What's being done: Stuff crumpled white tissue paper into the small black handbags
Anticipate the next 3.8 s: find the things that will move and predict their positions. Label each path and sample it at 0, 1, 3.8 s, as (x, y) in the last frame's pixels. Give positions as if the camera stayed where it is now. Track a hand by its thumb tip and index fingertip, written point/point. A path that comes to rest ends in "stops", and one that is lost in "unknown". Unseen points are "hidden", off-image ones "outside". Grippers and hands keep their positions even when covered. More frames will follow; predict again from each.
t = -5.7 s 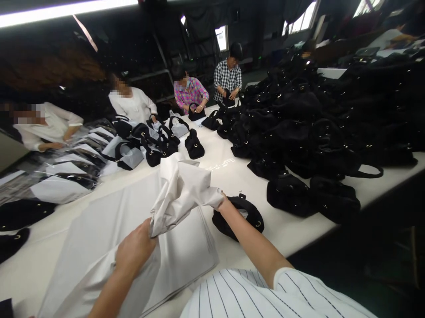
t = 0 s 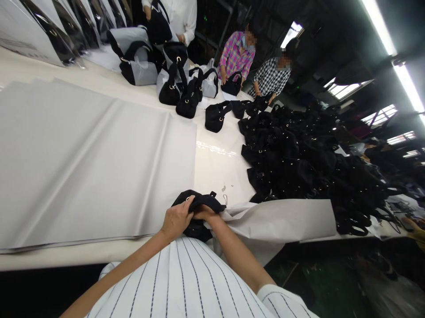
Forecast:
crumpled white tissue paper sheet: (269, 223) (268, 225) (280, 236)
left hand: (188, 211)/(193, 196) (189, 209)/(186, 205) (187, 225)/(188, 221)
right hand: (187, 210)/(182, 205) (186, 216)/(181, 209) (186, 222)/(181, 213)

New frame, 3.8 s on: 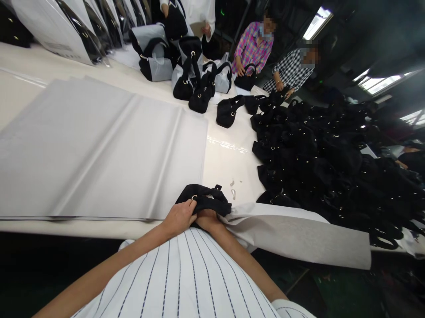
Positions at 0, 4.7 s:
crumpled white tissue paper sheet: (289, 232) (201, 177)
small black handbag: (203, 202) (192, 204)
left hand: (195, 213)/(196, 209) (182, 188)/(186, 182)
right hand: (194, 210)/(190, 202) (195, 201)/(198, 193)

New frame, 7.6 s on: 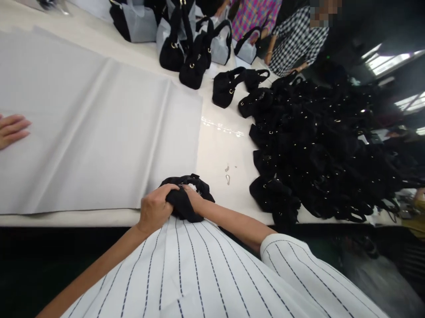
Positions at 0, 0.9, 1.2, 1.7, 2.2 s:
small black handbag: (187, 199) (188, 203) (188, 205) (191, 210) (191, 199)
left hand: (168, 197)/(179, 189) (182, 185)/(186, 181) (184, 181)/(191, 176) (188, 187)/(192, 189) (194, 180)/(200, 177)

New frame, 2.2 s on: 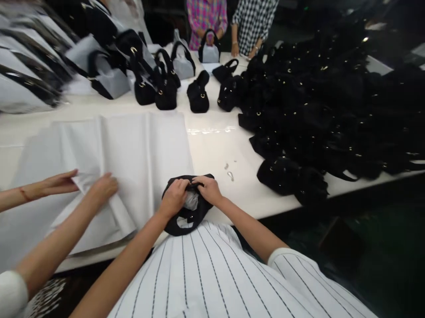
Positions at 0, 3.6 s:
crumpled white tissue paper sheet: (191, 201) (233, 190)
small black handbag: (188, 207) (228, 188)
left hand: (185, 188)/(190, 184) (140, 159)/(141, 144)
right hand: (200, 185)/(191, 182) (245, 179)/(238, 173)

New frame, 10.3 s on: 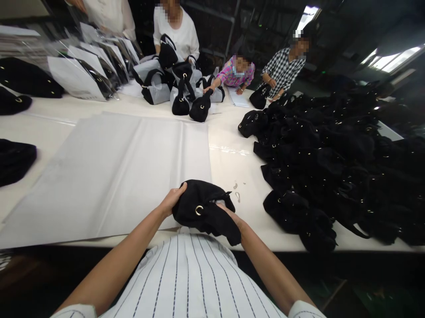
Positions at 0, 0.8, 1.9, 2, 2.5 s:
small black handbag: (203, 209) (196, 210) (178, 215) (180, 213) hidden
left hand: (188, 183)/(190, 194) (179, 193)/(177, 196) (159, 192)/(160, 198) (165, 191)/(167, 197) (174, 188)/(173, 185)
right hand: (208, 205)/(205, 210) (188, 216)/(181, 203) (180, 213)/(180, 206) (183, 210)/(186, 207) unknown

